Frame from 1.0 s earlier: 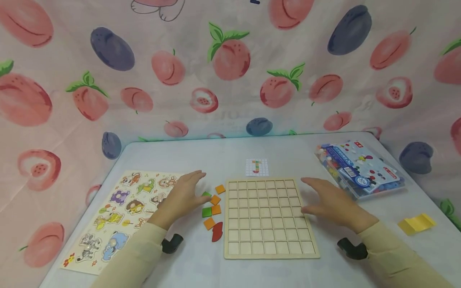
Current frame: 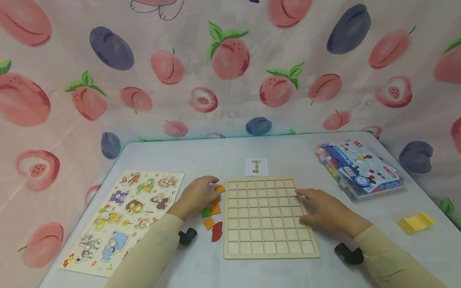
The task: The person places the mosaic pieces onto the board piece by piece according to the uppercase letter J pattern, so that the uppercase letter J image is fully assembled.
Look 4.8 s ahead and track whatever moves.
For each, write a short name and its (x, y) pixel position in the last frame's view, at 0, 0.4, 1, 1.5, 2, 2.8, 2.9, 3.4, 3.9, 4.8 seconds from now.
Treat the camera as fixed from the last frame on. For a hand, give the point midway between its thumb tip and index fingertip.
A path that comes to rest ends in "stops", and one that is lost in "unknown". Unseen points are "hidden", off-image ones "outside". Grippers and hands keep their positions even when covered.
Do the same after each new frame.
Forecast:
orange square tile: (220, 189) (220, 189) (220, 189) (220, 189) (221, 188) (231, 190) (234, 190) (241, 190) (247, 191) (250, 192)
left hand: (221, 188) (222, 190) (222, 189) (221, 189) (222, 187) (233, 189) (236, 189) (242, 190) (248, 191) (252, 191)

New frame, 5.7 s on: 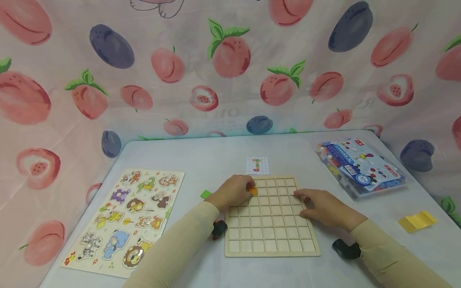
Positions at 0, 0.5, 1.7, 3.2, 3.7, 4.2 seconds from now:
left hand: (255, 191) (255, 190) (235, 186) (208, 193) stops

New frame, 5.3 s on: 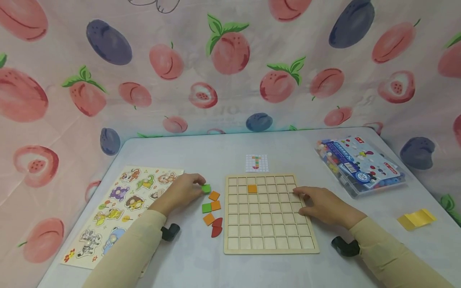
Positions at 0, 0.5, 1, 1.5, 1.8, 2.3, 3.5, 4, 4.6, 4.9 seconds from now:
green square tile: (206, 189) (213, 187) (220, 187) (228, 187) (235, 187) (246, 187) (259, 188) stops
left hand: (206, 187) (214, 186) (220, 186) (228, 186) (235, 185) (245, 186) (260, 187) stops

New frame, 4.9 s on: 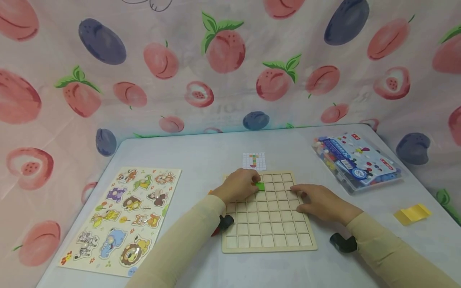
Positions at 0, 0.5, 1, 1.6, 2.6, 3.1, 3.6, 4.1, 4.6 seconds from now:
left hand: (260, 184) (260, 185) (258, 184) (244, 184) (219, 187) (214, 190) (214, 193) (212, 193) (209, 193)

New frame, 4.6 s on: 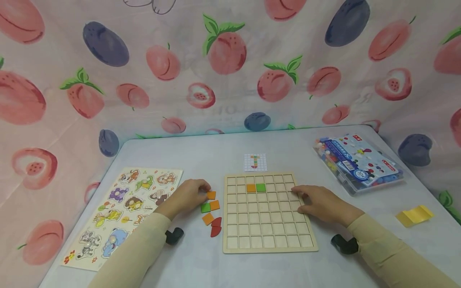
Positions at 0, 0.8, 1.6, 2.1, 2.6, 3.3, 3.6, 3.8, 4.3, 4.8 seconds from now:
orange square tile: (211, 195) (211, 193) (218, 189) (227, 187) (236, 186) (248, 185) (251, 185) (255, 185) (262, 186) (267, 187)
left hand: (210, 194) (211, 193) (217, 188) (226, 185) (235, 184) (246, 183) (250, 183) (254, 184) (261, 184) (267, 184)

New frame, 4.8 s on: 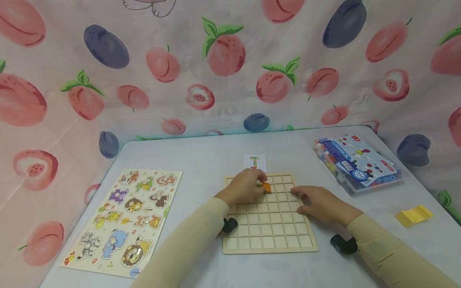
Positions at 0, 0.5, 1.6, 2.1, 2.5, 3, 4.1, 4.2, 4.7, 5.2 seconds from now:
left hand: (266, 185) (267, 185) (270, 186) (269, 186) (269, 186) (269, 186) (242, 180) (240, 181) (228, 186) (220, 192)

